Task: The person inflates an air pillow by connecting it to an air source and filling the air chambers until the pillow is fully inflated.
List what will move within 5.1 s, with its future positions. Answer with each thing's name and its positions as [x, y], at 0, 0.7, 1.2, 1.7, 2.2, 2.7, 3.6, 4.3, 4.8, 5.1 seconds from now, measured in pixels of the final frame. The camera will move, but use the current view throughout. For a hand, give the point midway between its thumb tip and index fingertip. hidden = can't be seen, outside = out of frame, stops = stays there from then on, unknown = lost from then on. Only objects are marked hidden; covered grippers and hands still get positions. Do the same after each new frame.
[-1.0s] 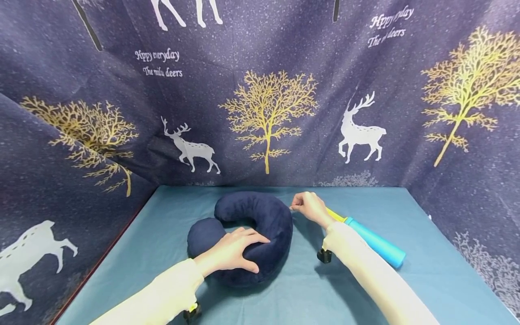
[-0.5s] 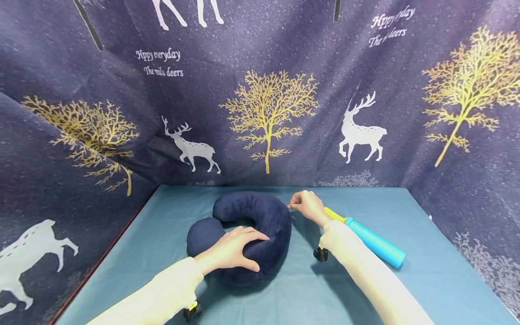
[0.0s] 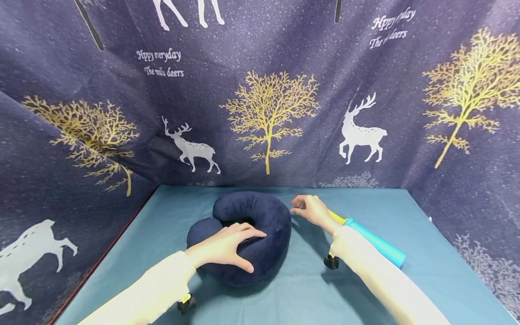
navy U-shaped neck pillow: [260, 228] [258, 235] [259, 236] [262, 233] [262, 232] [266, 229] [276, 225] [280, 222] stops
left hand: [259, 254] [217, 246] [213, 246] [222, 251] [225, 251] [232, 252] [253, 259] [267, 260] [260, 247] [249, 233]
right hand: [290, 208] [290, 220] [295, 223] [300, 223] [304, 222] [307, 222] [310, 221] [310, 221] [304, 227] [302, 231]

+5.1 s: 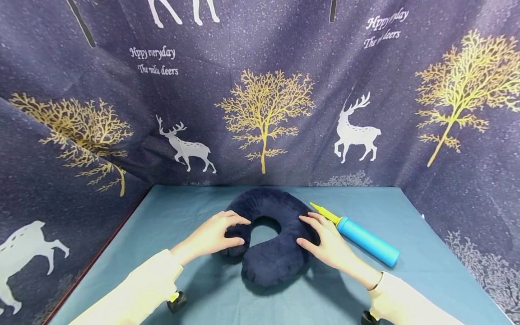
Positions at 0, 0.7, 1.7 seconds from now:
navy U-shaped neck pillow: [273, 218] [264, 216] [250, 212]
left hand: [246, 233] [232, 223] [225, 220]
right hand: [298, 229] [291, 222] [276, 209]

